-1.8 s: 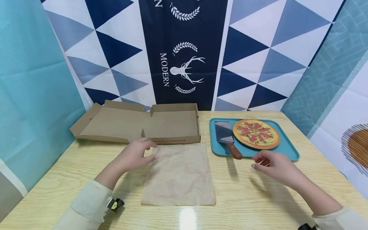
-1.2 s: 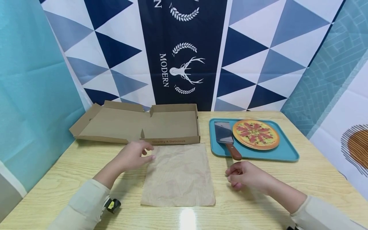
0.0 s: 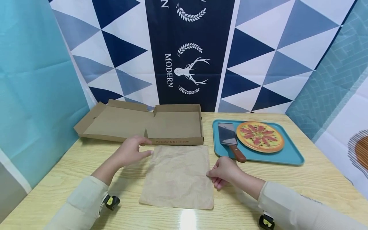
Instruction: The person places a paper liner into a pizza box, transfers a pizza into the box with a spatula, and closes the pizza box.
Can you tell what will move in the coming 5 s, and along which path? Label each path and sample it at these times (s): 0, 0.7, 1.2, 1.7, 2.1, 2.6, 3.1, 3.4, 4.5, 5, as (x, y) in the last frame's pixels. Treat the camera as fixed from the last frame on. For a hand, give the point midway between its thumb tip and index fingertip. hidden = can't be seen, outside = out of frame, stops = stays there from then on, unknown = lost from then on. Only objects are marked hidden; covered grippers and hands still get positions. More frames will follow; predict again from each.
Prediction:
brown paper liner: (178, 176) (178, 177) (179, 169) (182, 153) (181, 143) (171, 138) (168, 129) (168, 127) (176, 116) (178, 116)
left hand: (158, 148) (154, 141) (151, 141) (154, 137) (155, 134) (149, 134) (145, 128) (145, 127) (147, 122) (149, 126)
right hand: (216, 177) (215, 175) (214, 163) (219, 149) (218, 142) (209, 137) (205, 129) (201, 126) (203, 116) (205, 116)

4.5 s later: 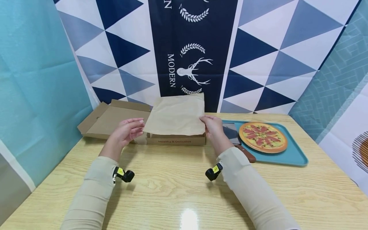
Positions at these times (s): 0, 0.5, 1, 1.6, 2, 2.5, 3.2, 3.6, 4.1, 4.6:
brown paper liner: (178, 116) (180, 115) (180, 118) (178, 120) (178, 122) stops
left hand: (149, 121) (151, 125) (153, 128) (155, 131) stops

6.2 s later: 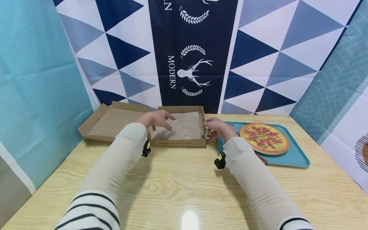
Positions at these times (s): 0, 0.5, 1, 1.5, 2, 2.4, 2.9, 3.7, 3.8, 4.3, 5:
left hand: (180, 125) (181, 133) (185, 136) (186, 136) (187, 136) (187, 135) (187, 131) (188, 130) (188, 131) (191, 140) (197, 159)
right hand: (211, 123) (211, 126) (211, 126) (211, 127) (211, 125) (210, 126) (210, 133) (231, 141) (234, 141) (247, 145) (249, 157)

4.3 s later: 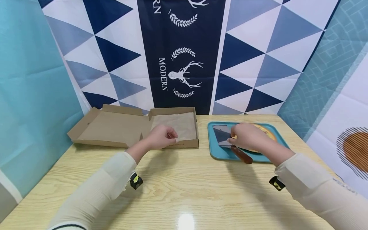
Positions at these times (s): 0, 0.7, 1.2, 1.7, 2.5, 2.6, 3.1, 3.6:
metal spatula with wooden handle: (229, 143) (229, 143) (229, 144) (233, 148) (236, 149) (237, 149) (242, 144) (252, 143)
left hand: (183, 140) (189, 159) (193, 164) (195, 165) (194, 167) (194, 167) (198, 166) (208, 165)
right hand: (236, 144) (239, 155) (243, 160) (245, 163) (255, 165) (255, 164) (264, 160) (276, 159)

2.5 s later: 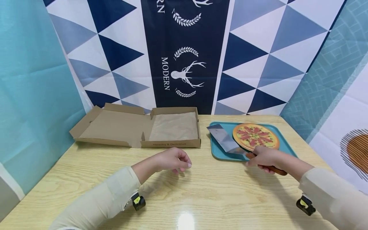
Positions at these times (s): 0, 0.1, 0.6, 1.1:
metal spatula with wooden handle: (239, 149) (240, 149) (246, 144) (256, 143)
left hand: (196, 167) (196, 167) (200, 166) (210, 165)
right hand: (257, 166) (258, 165) (267, 161) (279, 160)

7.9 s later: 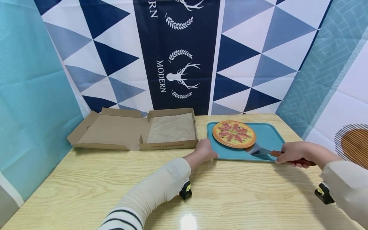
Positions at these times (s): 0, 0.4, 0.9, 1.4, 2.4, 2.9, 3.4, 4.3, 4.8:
metal spatula with wooden handle: (265, 151) (258, 149) (254, 147) (251, 145) (251, 147) (253, 147) (256, 144) (247, 138) (232, 137)
round pizza: (234, 134) (229, 134) (228, 134) (228, 134) (228, 134) (230, 136) (231, 133) (221, 128) (206, 127)
left hand: (221, 151) (221, 150) (221, 150) (221, 150) (221, 151) (221, 150) (219, 151) (198, 144) (178, 140)
right hand: (286, 164) (277, 161) (273, 157) (267, 156) (267, 158) (270, 158) (273, 156) (262, 149) (247, 146)

